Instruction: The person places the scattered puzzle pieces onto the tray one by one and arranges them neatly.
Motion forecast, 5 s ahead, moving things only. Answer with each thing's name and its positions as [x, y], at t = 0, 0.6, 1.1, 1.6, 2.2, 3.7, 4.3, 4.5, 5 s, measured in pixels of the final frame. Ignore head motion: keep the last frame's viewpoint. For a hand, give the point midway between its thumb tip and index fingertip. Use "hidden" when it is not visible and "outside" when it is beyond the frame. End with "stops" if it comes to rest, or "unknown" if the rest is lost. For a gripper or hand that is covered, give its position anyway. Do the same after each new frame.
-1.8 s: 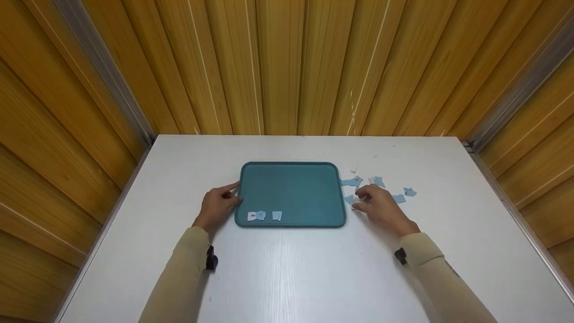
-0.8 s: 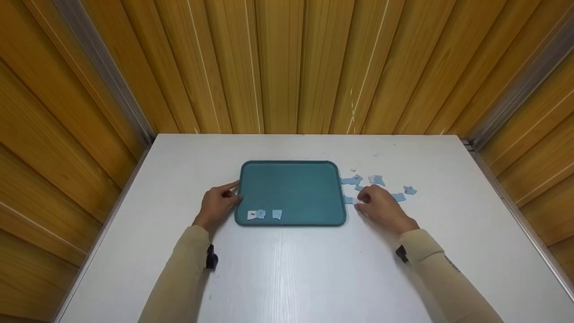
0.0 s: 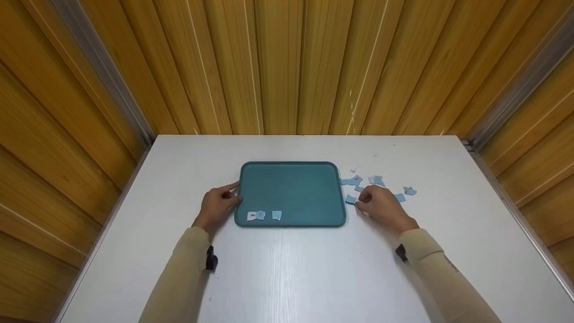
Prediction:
short blue paper piece with white end: [352, 200] [349, 191] [325, 197] [303, 205] [294, 214] stops
right hand: [363, 206] [358, 198] [334, 203] [311, 211] [302, 217] [313, 213] [333, 203] [341, 200] [357, 197]

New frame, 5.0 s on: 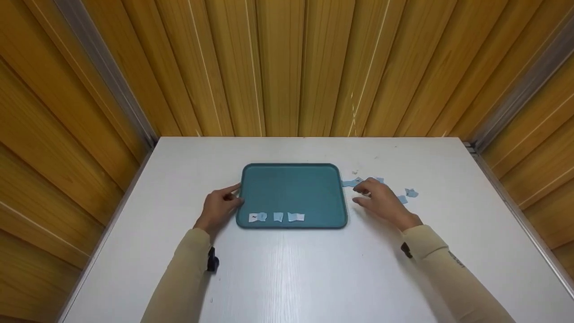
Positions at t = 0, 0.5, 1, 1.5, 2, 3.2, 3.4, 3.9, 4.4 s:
long blue paper piece with white patch: [369, 193] [369, 193] [367, 193] [367, 194] [367, 195] [362, 194] [357, 195] [343, 200] [333, 206]
right hand: [359, 199] [372, 196] [375, 197] [377, 198] [377, 200] [371, 200] [366, 201] [353, 206] [342, 211]

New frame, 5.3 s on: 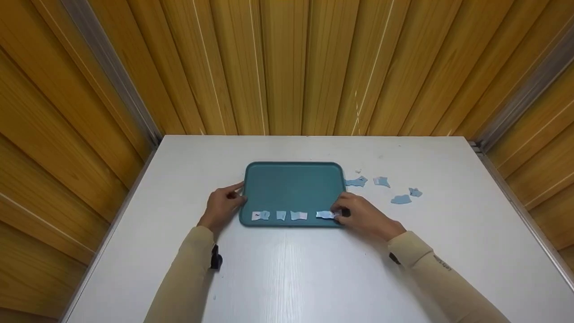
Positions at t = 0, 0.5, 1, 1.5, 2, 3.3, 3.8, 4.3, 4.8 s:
right hand: [337, 219] [337, 220] [337, 219] [346, 211] [356, 206] [399, 202] [408, 203] [407, 205] [409, 207]

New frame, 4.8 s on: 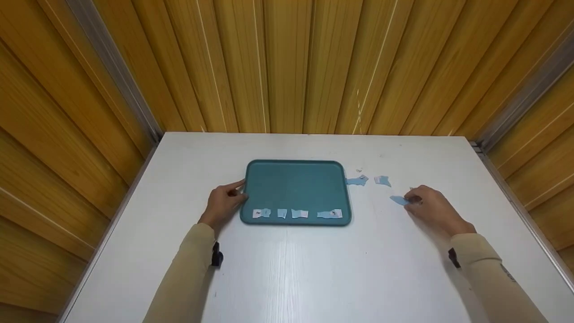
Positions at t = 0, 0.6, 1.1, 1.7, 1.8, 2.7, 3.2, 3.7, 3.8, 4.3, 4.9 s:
curved plain blue paper piece: [400, 200] [400, 200] [398, 200] [378, 194] [373, 193] [332, 195] [313, 196] [300, 196] [297, 195] [284, 197] [271, 199]
right hand: [410, 206] [411, 207] [408, 207] [390, 201] [385, 201] [343, 202] [325, 203] [311, 202] [308, 201] [295, 202] [281, 203]

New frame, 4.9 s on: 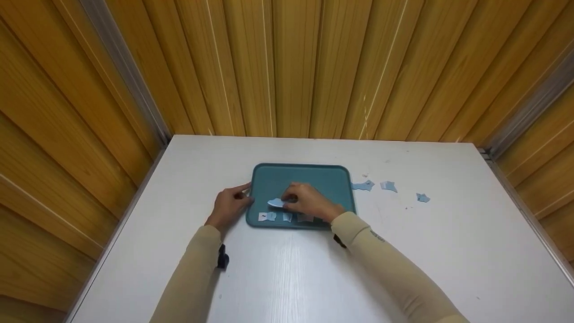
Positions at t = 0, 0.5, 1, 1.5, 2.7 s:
curved plain blue paper piece: [277, 203] [269, 204] stops
right hand: [287, 207] [279, 207] [274, 209] [272, 208] [315, 193]

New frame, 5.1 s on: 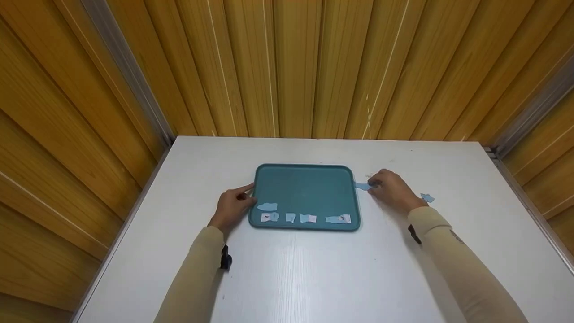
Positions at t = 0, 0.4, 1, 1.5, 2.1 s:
long blue paper piece with flared end: [366, 187] [366, 186] [367, 187] [367, 185] [347, 185]
right hand: [374, 190] [375, 192] [377, 193] [375, 190] [356, 190]

